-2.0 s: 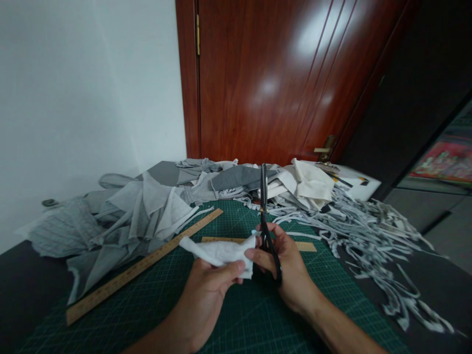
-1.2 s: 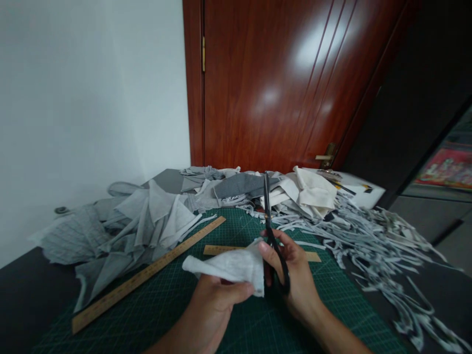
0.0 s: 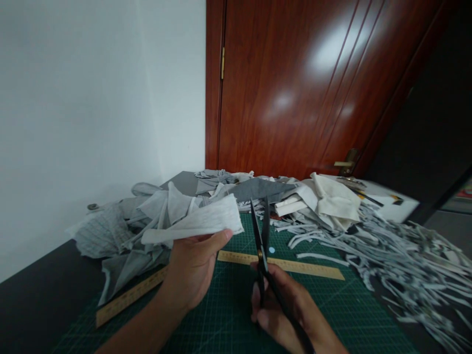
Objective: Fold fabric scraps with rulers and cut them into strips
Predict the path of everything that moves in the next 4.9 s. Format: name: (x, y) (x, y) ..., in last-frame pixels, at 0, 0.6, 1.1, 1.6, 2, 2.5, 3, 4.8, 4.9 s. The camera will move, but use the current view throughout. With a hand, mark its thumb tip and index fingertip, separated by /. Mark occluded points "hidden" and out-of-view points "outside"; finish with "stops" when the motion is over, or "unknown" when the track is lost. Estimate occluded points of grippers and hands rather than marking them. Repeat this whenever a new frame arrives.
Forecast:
black scissors: (263, 264) (254, 269) (255, 270) (256, 268) (253, 271) (253, 271) (253, 272) stops
right hand: (254, 314)/(247, 274) (247, 327)/(240, 285) (246, 327)/(241, 292) (246, 325)/(243, 293) (242, 326)/(245, 291) (247, 330)/(245, 290) (249, 331)/(246, 290) (247, 337)/(249, 302) (247, 339)/(248, 303)

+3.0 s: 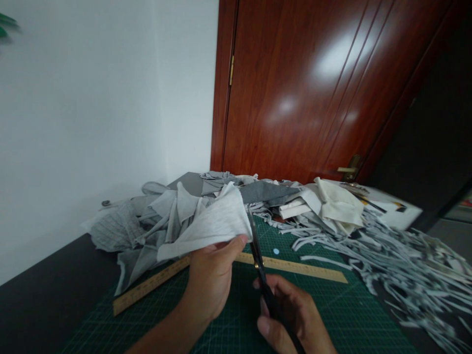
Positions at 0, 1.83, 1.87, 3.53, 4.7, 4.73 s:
left hand: (251, 231)/(238, 207) (246, 227)/(228, 203) (246, 227)/(228, 203) (246, 231)/(233, 240) (242, 231)/(229, 248) (242, 231)/(229, 247)
right hand: (259, 322)/(254, 286) (257, 328)/(257, 297) (257, 329)/(257, 298) (258, 327)/(256, 296) (256, 329)/(252, 309) (256, 329)/(251, 308)

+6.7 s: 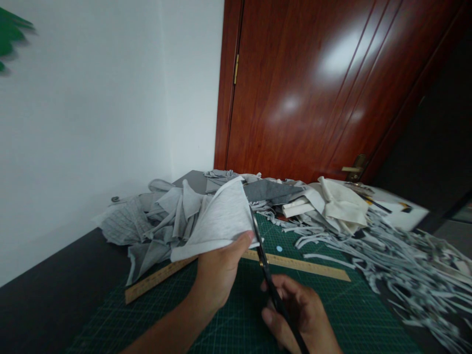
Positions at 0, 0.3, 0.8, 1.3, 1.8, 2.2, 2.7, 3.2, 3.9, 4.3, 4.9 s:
black scissors: (265, 266) (266, 267) (266, 265) (267, 265) (272, 259) (267, 266) (270, 264) (268, 265) (263, 272) stops
light grey fabric scrap: (224, 220) (224, 221) (227, 223) (228, 224) (255, 225) (242, 234) (242, 238) (232, 228) (225, 232) (223, 234) (224, 238)
left hand: (252, 229)/(238, 209) (255, 229)/(241, 211) (255, 231)/(243, 213) (257, 235)/(250, 229) (214, 347)/(244, 298) (237, 211)/(247, 202) (248, 244)/(250, 231) (236, 208)/(238, 218) (248, 245)/(240, 221) (243, 251)/(240, 217) (245, 255)/(242, 220)
right hand: (260, 308)/(257, 301) (258, 309)/(258, 301) (258, 307)/(258, 297) (256, 304)/(259, 296) (260, 293)/(263, 286) (263, 311)/(260, 299) (261, 305)/(261, 297) (263, 308)/(261, 295) (265, 327)/(262, 294) (264, 331)/(264, 290) (261, 328)/(260, 300)

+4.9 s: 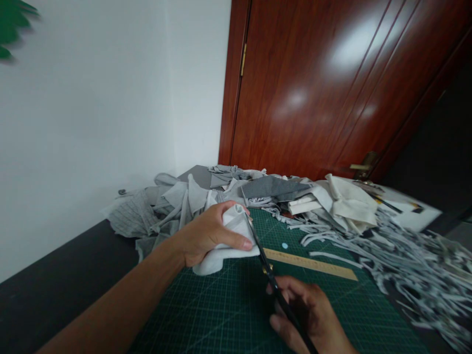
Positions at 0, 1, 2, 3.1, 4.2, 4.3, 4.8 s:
light grey fabric scrap: (232, 233) (232, 233) (234, 239) (235, 236) (237, 245) stops
left hand: (255, 251)/(250, 216) (247, 209)/(242, 211) (252, 224)/(245, 224) (244, 201)/(240, 213) (251, 223)/(249, 222) stops

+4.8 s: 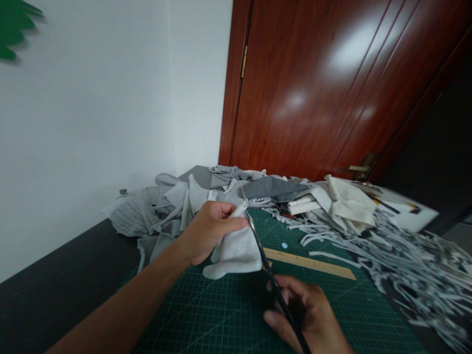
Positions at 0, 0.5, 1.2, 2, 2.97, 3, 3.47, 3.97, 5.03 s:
light grey fabric scrap: (237, 247) (237, 247) (239, 244) (239, 249) (239, 237) (239, 238) (240, 245) (243, 250) hidden
left hand: (253, 225)/(250, 224) (251, 226)/(242, 219) (248, 212)/(244, 220) (251, 225)/(247, 227) (238, 202)/(235, 218) (237, 201)/(234, 219) (248, 214)/(245, 218) (253, 220)/(249, 224) unknown
right hand: (263, 316)/(264, 296) (265, 310)/(264, 300) (265, 309)/(265, 297) (265, 310)/(263, 296) (265, 306)/(265, 294) (264, 306)/(264, 295) stops

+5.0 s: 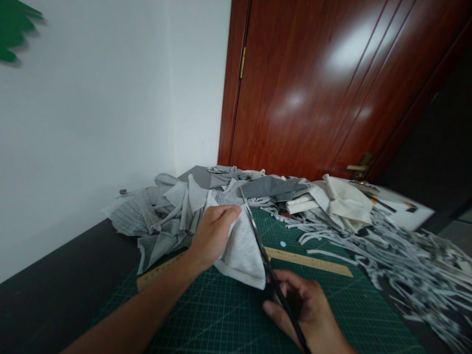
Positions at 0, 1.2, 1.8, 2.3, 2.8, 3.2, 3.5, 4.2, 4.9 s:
black scissors: (268, 267) (269, 268) (270, 269) (297, 236) (301, 229) (309, 225) (308, 225) (296, 235) (312, 231)
light grey fabric scrap: hidden (243, 259) (244, 261) (254, 293) (263, 297) (268, 284) (277, 284) (270, 247) (286, 261)
right hand: (262, 306)/(260, 288) (260, 309)/(260, 290) (258, 312)/(259, 288) (280, 270)/(286, 250) (282, 256)/(289, 243) (292, 248)/(297, 235) (293, 247)/(296, 235) (288, 244)/(285, 248) (302, 250)/(298, 242)

